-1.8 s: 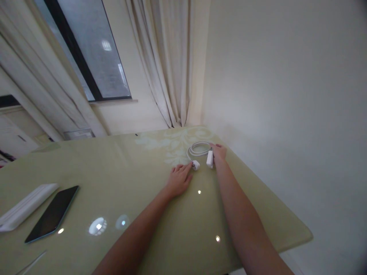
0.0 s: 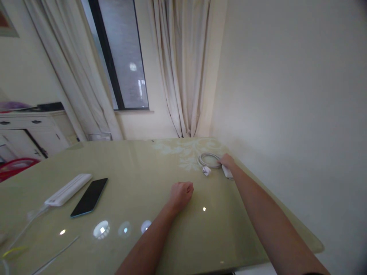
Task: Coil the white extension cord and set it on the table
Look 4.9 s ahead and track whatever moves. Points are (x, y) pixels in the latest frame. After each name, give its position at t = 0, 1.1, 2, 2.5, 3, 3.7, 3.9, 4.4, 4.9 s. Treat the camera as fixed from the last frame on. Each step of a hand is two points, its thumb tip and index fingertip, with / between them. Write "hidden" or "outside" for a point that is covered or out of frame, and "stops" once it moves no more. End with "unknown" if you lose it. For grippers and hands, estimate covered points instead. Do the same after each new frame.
white extension cord: (214, 163) (189, 154) (176, 143) (179, 132) (180, 139) (174, 144) (172, 144) (171, 147) (170, 141)
left hand: (189, 187)/(188, 194) (181, 143)/(175, 149) (151, 137)/(152, 142) (146, 136)/(148, 138) (135, 131)/(139, 133) (139, 132)/(137, 132) (138, 133)/(135, 131) (139, 133)/(136, 131) (134, 123)/(138, 120)
right hand: (217, 162)/(220, 159) (200, 125)/(194, 132) (196, 132)/(198, 142) (230, 118)/(223, 121) (241, 119)/(237, 119) (219, 117)/(217, 123) (218, 118)/(215, 123) (218, 118)/(212, 123) (216, 125)/(214, 123)

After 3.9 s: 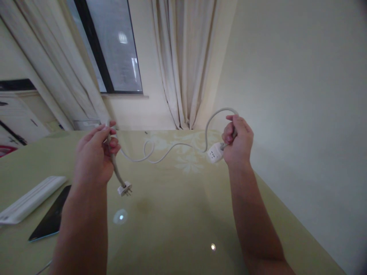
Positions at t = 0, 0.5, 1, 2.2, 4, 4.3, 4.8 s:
white extension cord: (166, 154) (165, 159) (164, 151) (183, 195) (177, 182) (181, 174) (179, 185)
left hand: (116, 130)/(112, 128) (118, 131)/(113, 127) (102, 117)/(112, 111) (130, 156)/(131, 150) unknown
right hand: (236, 113)/(228, 120) (236, 113)/(225, 119) (236, 125)/(231, 121) (267, 104)/(261, 109) (250, 105)/(242, 104) (206, 172)/(202, 177) (204, 197)/(198, 192)

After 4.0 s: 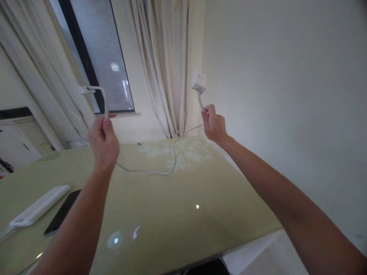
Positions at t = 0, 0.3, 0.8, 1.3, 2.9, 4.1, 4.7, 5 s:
white extension cord: (163, 170) (166, 163) (166, 174) (162, 174) (164, 177) (162, 161) (167, 152) (165, 148)
right hand: (202, 112)/(201, 112) (184, 161)/(183, 166) (184, 178)/(181, 177) (182, 176)/(182, 178) (179, 185)/(173, 176) (225, 129)/(227, 134) (166, 128)/(164, 140) (167, 134)/(169, 148)

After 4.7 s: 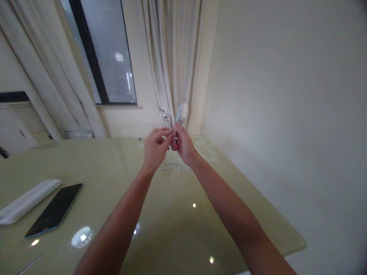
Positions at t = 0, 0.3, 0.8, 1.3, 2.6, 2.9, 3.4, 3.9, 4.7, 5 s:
white extension cord: (172, 153) (169, 147) (169, 146) (157, 149) (191, 152) (187, 153) (185, 164) (183, 163) (166, 149) (166, 147)
left hand: (174, 135)/(173, 132) (171, 133)/(170, 140) (166, 133)/(165, 136) (153, 126)/(153, 130) unknown
right hand: (173, 125)/(169, 138) (174, 131)/(174, 148) (174, 132)/(173, 133) (165, 148)/(163, 148) (254, 123)/(245, 134) (229, 117)/(224, 128) (173, 142)/(173, 149) (172, 152)/(173, 143) (165, 149)/(165, 144) (167, 152)/(165, 134)

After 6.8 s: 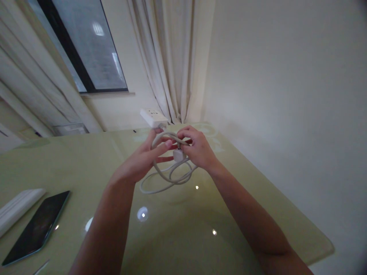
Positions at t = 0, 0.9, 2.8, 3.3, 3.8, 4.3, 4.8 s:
white extension cord: (168, 159) (170, 159) (164, 149) (173, 148) (164, 159) (173, 166) (170, 167)
left hand: (172, 143)/(170, 134) (179, 154)/(171, 132) (117, 142)/(111, 143) (139, 136)/(137, 134) (159, 142)/(157, 137) (177, 155)/(178, 143) (161, 162)/(173, 158)
right hand: (180, 145)/(175, 143) (178, 144)/(171, 136) (218, 115)/(213, 115) (202, 120)/(199, 122) (178, 157)/(173, 157) (180, 157)/(177, 150) (176, 158)/(177, 155)

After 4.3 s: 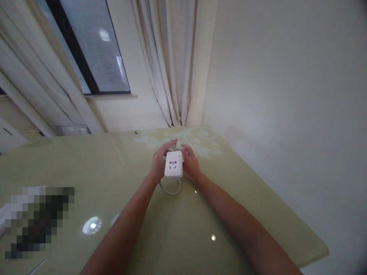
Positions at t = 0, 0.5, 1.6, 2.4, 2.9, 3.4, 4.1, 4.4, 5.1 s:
white extension cord: (173, 167) (170, 167) (132, 165) (132, 165) (127, 169) (138, 175) (170, 178) (171, 177) (155, 172)
left hand: (177, 156)/(178, 145) (161, 163)/(173, 159) (124, 185)/(133, 180) (168, 184)/(174, 173) (128, 168)/(127, 173) (154, 177)/(152, 182) (151, 181)/(159, 172) (174, 194)/(178, 188) (126, 173)/(131, 172)
right hand: (179, 158)/(177, 152) (176, 159)/(177, 157) (180, 177)/(174, 171) (179, 180)/(176, 174) (180, 179)/(178, 176) (181, 170)/(179, 168) (186, 176)/(185, 169) (186, 175)/(182, 173) (176, 179)/(177, 171)

